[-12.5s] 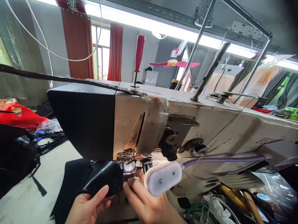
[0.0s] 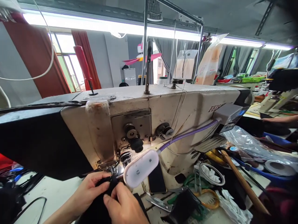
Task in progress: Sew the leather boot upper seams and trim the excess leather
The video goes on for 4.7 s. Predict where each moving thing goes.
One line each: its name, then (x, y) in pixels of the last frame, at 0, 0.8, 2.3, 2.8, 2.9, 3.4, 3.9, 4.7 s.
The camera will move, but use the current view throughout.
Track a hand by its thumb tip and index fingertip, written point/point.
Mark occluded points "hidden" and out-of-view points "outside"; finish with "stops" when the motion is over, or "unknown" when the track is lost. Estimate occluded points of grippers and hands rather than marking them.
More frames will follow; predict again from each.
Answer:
black leather boot upper: (100, 207) (101, 207) hidden hidden hidden outside outside outside
right hand: (113, 198)/(111, 201) (114, 192)/(109, 190) (183, 192)/(178, 193) (191, 183)/(187, 184) (193, 181)/(189, 181) (197, 178)/(194, 182) (130, 185)/(127, 177) (122, 194)/(121, 190)

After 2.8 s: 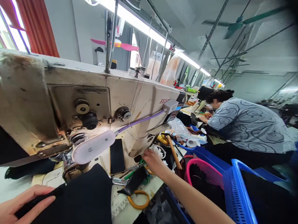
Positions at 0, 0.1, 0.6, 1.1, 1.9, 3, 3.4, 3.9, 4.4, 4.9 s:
black leather boot upper: hidden hidden (66, 220) outside outside outside outside outside outside outside
small thread snips: hidden hidden hidden hidden (85, 186) (75, 189) (73, 193) (78, 187) (85, 195) (81, 212)
right hand: (145, 159)/(142, 160) (147, 158)/(144, 158) (149, 155)/(147, 158) (88, 168)/(85, 162) (77, 177)/(76, 175) (75, 193)/(77, 186) (73, 197)/(75, 192) (74, 193)/(76, 187) (70, 215)/(73, 216) (74, 222)/outside

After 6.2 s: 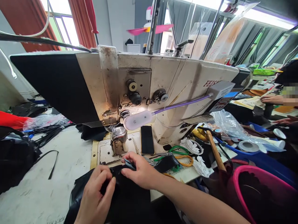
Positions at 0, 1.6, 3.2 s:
black leather boot upper: (122, 200) (119, 199) (75, 167)
small thread snips: (128, 164) (121, 165) (128, 138)
left hand: (113, 176)/(111, 185) (115, 171)/(115, 164) (114, 159)/(115, 140)
right hand: (123, 172)/(124, 165) (119, 174)/(121, 173) (115, 136)/(118, 141)

